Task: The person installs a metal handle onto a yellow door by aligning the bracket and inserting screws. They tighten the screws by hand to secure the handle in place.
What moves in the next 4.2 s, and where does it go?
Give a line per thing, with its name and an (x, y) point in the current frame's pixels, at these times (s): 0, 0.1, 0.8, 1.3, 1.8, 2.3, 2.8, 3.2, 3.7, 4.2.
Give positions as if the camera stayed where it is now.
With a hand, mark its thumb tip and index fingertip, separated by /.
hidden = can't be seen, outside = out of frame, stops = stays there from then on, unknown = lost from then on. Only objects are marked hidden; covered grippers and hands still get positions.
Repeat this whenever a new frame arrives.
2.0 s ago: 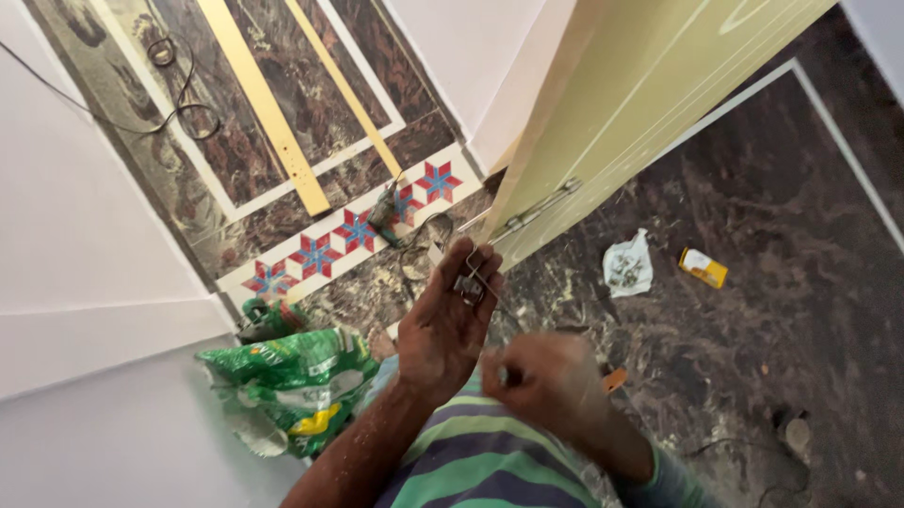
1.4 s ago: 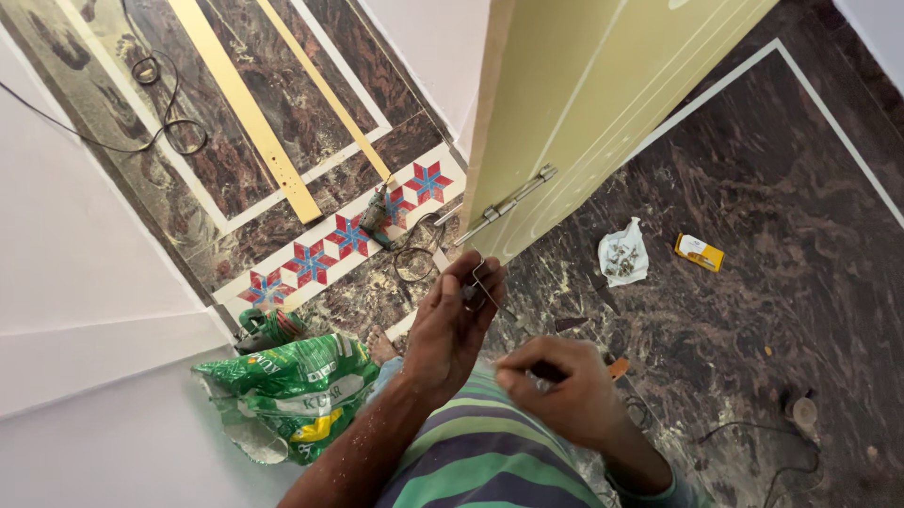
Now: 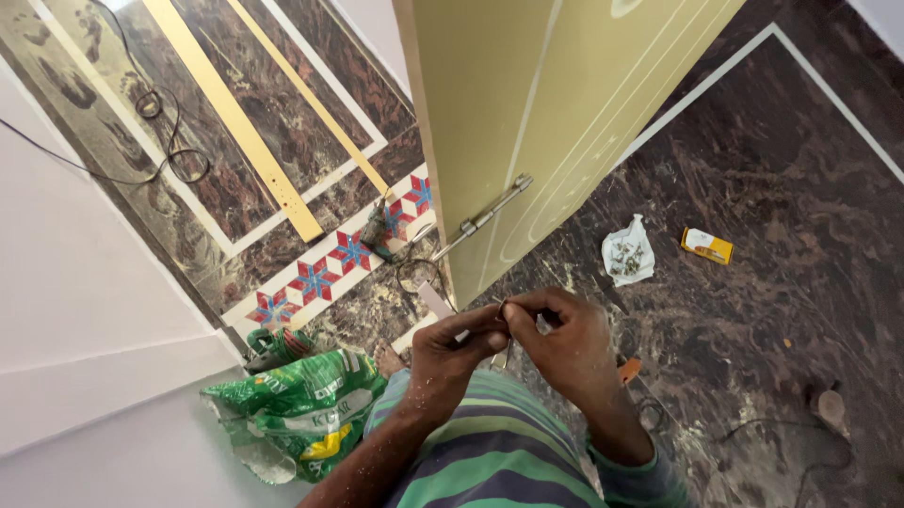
yellow door: (544, 120) (544, 120) (544, 120) (544, 120) (544, 120) (544, 120) (653, 27) (689, 40) (661, 95) (584, 105)
metal door handle: (500, 306) (511, 307) (505, 150) (504, 157) (503, 163) (500, 155) stops
metal door handle: hidden hidden hidden hidden (394, 209) (409, 218) (367, 193) (381, 161) (475, 162) (488, 154)
left hand: (497, 340)/(498, 310) (488, 327)/(491, 304) (376, 240)/(405, 241) (354, 172)/(383, 204) (360, 187)/(405, 195) (372, 205)/(415, 202) (390, 225)/(368, 169) (378, 195)/(401, 209) (468, 157)/(470, 188) (489, 190)/(518, 191)
right hand: (515, 309)/(516, 302) (524, 299)/(521, 292) (515, 149)/(518, 150) (508, 165)/(521, 161) (521, 160)/(534, 163) (410, 268)/(412, 253) (477, 266)/(470, 266) (560, 225)/(536, 221) (573, 236)/(585, 218) (555, 295)/(575, 270)

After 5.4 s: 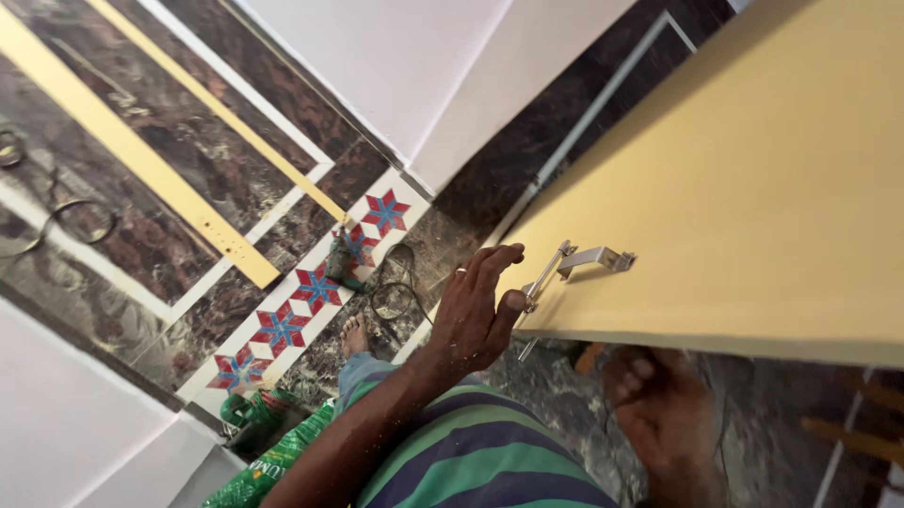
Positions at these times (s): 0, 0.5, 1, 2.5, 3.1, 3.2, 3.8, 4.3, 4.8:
long metal screw: hidden (578, 383) (582, 388) hidden hidden hidden (570, 402) (579, 382) (585, 361)
left hand: (519, 295)/(514, 252) (554, 398)/(567, 378) (567, 399)/(581, 387) (573, 321)/(590, 334) (574, 324)/(590, 334) (578, 324)/(593, 335) (584, 326)/(591, 338) (586, 330)/(594, 341) (545, 343)/(551, 346)
right hand: (669, 343)/(649, 347) (598, 334)/(549, 334) (590, 370)/(559, 336) (565, 412)/(573, 400) (581, 410)/(588, 414) (584, 408)/(592, 410) (585, 402)/(591, 405) (582, 402)/(589, 404) (602, 352)/(603, 342)

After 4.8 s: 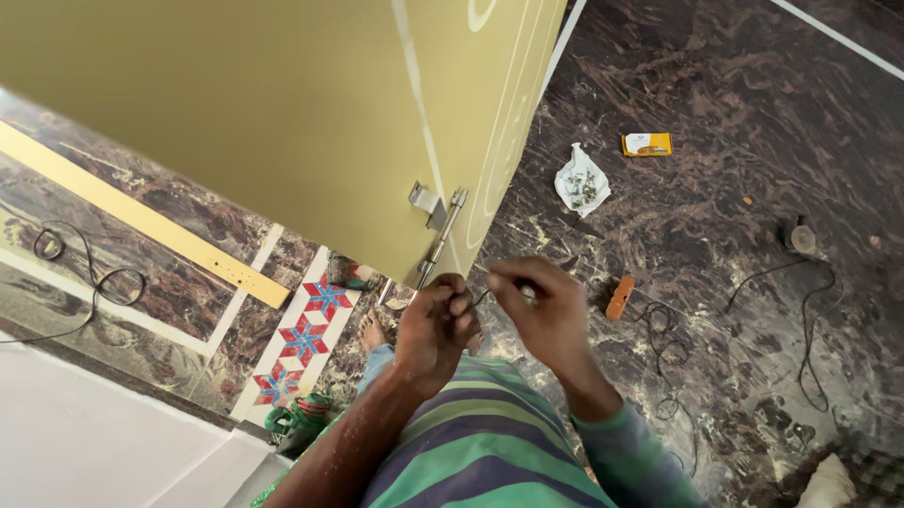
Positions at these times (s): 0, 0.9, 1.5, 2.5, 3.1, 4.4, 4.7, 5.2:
yellow door: (339, 113) (339, 113) (544, 91) (527, 174) (516, 183) (555, 165) (555, 165) (552, 152)
metal door handle: hidden hidden (480, 196) (533, 227) (526, 225) (508, 219) (498, 216) (482, 214)
left hand: (448, 289)/(458, 291) (350, 245)/(371, 249) (442, 228)/(454, 197) (478, 244)/(499, 231) (470, 240)/(494, 226) (457, 235)/(479, 223) (455, 234)/(472, 218) (440, 236)/(450, 223)
right hand: (498, 283)/(497, 273) (461, 234)/(461, 234) (531, 258)/(537, 237) (567, 303)/(566, 276) (549, 304)/(540, 275) (558, 315)/(554, 305) (458, 320)/(498, 274) (405, 261)/(448, 245)

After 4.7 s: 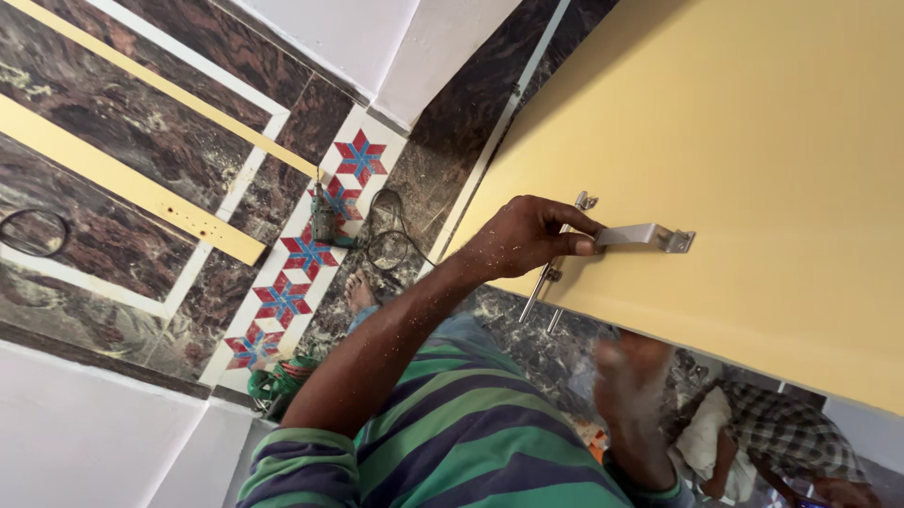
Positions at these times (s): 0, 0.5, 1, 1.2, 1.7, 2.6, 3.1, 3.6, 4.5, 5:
yellow door: (720, 190) (728, 183) (694, 170) (692, 156) (699, 191) (643, 260) (653, 251) (739, 240) (852, 230) (846, 239)
metal door handle: (640, 236) (624, 232) (624, 217) (623, 207) (610, 252) (625, 285) (623, 273) (602, 259) (595, 250) (591, 249)
left hand: (592, 249)/(602, 230) (577, 250)/(580, 235) (567, 254)/(588, 214) (571, 254)/(587, 211) (547, 285)/(577, 235) (525, 262)/(539, 278) (547, 255)/(536, 275) (556, 262)/(560, 259) (548, 249)/(553, 260) (550, 250)/(550, 258)
right hand: (624, 353)/(633, 294) (563, 285)/(602, 269) (568, 267)/(631, 241) (567, 262)/(617, 235) (578, 262)/(625, 272) (600, 280)/(636, 305) (596, 270)/(631, 290) (581, 256)/(623, 278) (568, 252)/(595, 267) (566, 248)/(590, 266)

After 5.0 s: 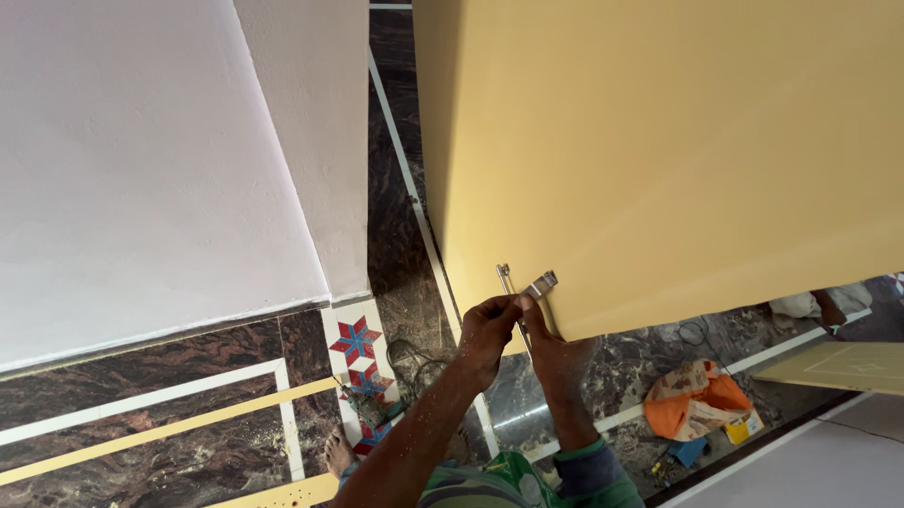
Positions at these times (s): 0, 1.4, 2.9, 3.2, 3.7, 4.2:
yellow door: (650, 162) (665, 87) (660, 137) (660, 141) (657, 142) (659, 134)
metal door handle: (538, 286) (527, 280) (522, 287) stops
left hand: (521, 302)/(526, 304) (511, 302)/(513, 293) (509, 306)/(509, 294) (512, 309)/(508, 292) (507, 313)/(491, 289) (466, 289)/(459, 269)

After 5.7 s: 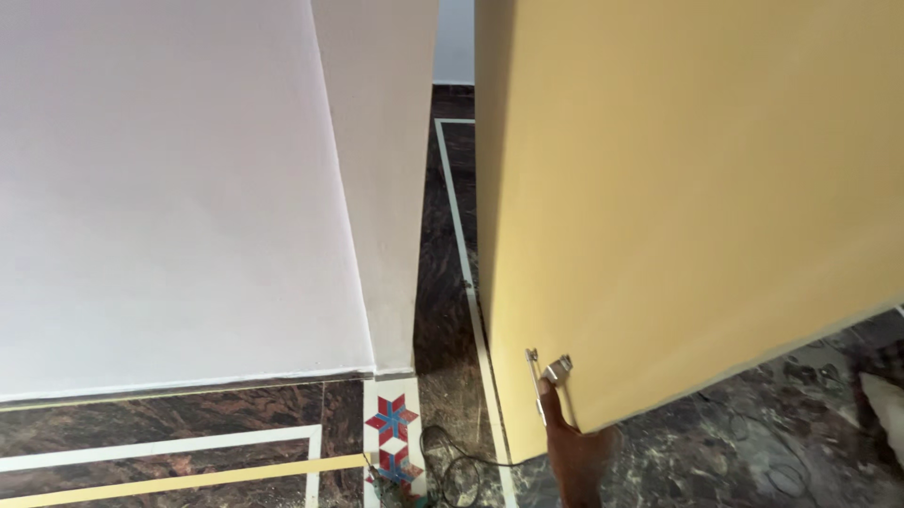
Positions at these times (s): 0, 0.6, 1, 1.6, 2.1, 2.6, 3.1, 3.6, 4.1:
yellow door: (678, 198) (677, 259) (692, 279) (692, 265) (682, 262) (688, 266) (683, 264) (683, 264) (676, 266)
right hand: (543, 384)/(574, 378) (545, 391)/(580, 378) (549, 392)/(576, 387) (551, 393)/(584, 386) (553, 392)/(579, 385) (553, 390)/(583, 384) (552, 391)/(575, 386) (556, 391)/(583, 382) (552, 413)/(573, 394)

